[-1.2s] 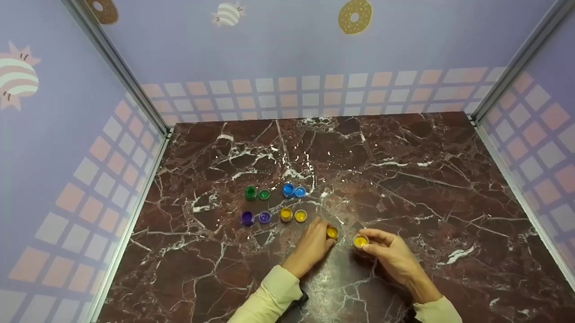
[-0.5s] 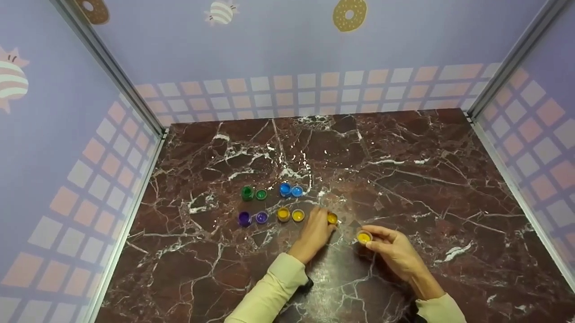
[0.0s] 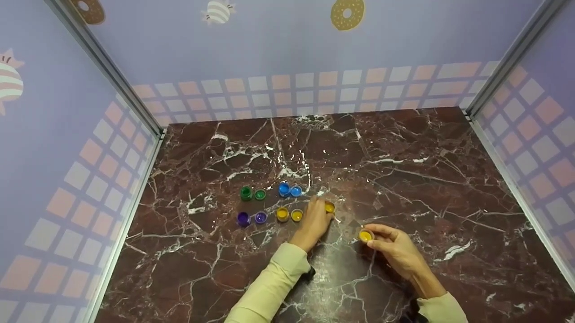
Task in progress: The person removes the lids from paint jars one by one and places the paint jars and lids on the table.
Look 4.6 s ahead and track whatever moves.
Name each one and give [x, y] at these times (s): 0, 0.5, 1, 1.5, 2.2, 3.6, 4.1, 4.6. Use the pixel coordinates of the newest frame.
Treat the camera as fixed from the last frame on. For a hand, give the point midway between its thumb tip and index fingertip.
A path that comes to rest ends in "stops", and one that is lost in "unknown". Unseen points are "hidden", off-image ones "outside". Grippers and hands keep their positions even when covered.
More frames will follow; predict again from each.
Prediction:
small yellow paint jar: [329, 208] [327, 200] [326, 192] [323, 187] stops
yellow paint jar lid: [366, 235] [368, 233] [370, 232] [372, 223] [363, 194] [336, 190] stops
left hand: [327, 205] [324, 199] [322, 191] stops
right hand: [361, 232] [364, 230] [366, 229] [368, 221] [360, 191] [334, 185] stops

